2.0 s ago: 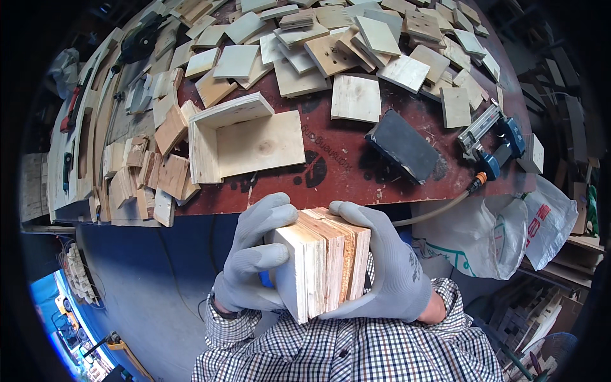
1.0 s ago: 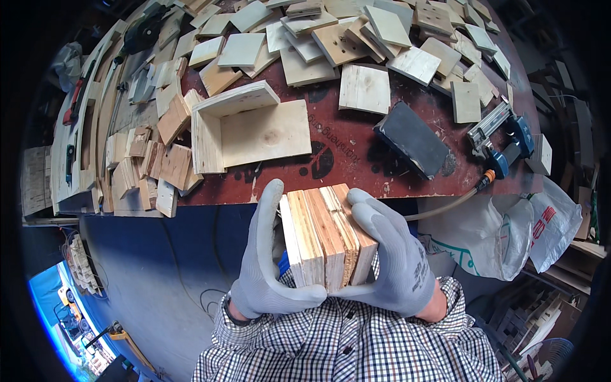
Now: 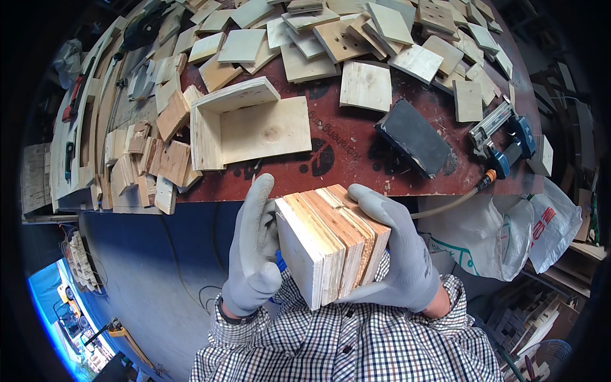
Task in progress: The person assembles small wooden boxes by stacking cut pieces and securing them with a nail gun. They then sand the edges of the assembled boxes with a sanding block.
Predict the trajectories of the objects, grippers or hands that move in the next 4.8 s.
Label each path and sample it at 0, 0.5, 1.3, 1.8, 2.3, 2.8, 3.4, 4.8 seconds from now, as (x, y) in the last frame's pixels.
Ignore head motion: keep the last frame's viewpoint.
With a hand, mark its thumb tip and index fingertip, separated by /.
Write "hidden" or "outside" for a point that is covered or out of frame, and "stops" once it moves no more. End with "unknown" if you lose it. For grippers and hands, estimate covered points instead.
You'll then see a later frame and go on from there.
stacked plywood block: (329, 244) (322, 212) (349, 176) (345, 179) (349, 177) (351, 177) (357, 174) (349, 174)
blue pneumatic nail gun: (505, 139) (505, 139) (505, 139) (505, 139) (503, 142) (548, 175) (438, 178) (458, 180)
left hand: (291, 288)/(262, 176) (313, 230)/(292, 176) (343, 214)/(348, 175) (341, 208)/(345, 176) (350, 202)/(348, 173) (354, 199)/(352, 173) (362, 198)/(360, 169) (357, 208)/(339, 156)
right hand: (337, 294)/(359, 197) (362, 261)/(367, 182) (365, 175)/(372, 175) (452, 167)/(455, 164) (507, 143)/(508, 148) (557, 206)/(544, 160) (435, 232)/(433, 190) (451, 220)/(448, 191)

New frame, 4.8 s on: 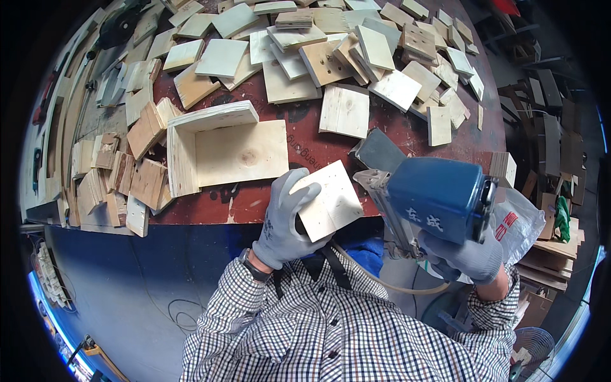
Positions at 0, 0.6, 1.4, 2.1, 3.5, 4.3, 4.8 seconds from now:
stacked plywood block: (326, 201) (262, 221) (218, 251) (232, 293) (305, 269) (326, 260) (327, 257)
blue pneumatic nail gun: (430, 208) (480, 190) (473, 132) (470, 140) (472, 155) stops
left hand: (332, 230)/(319, 186) (236, 274)/(217, 198) (202, 232)/(249, 197) (211, 257)/(241, 213) (319, 316)/(274, 233) (334, 310)/(280, 220) (334, 305)/(261, 209)
right hand: (422, 244)/(420, 218) (475, 199)/(472, 198) (460, 136)/(473, 137) (459, 136)/(481, 131) (333, 265)/(316, 209) (334, 302)/(352, 202) (322, 302)/(350, 202)

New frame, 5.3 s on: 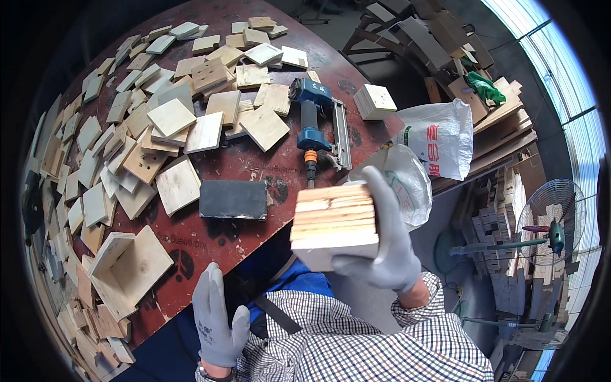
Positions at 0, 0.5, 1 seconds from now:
stacked plywood block: (334, 226) (378, 218) (190, 311)
left hand: (247, 308)/(217, 270) (259, 325)/(210, 265) (222, 327)/(168, 318)
right hand: (339, 259)/(378, 169) (393, 236)/(389, 171) (239, 217)/(218, 186)

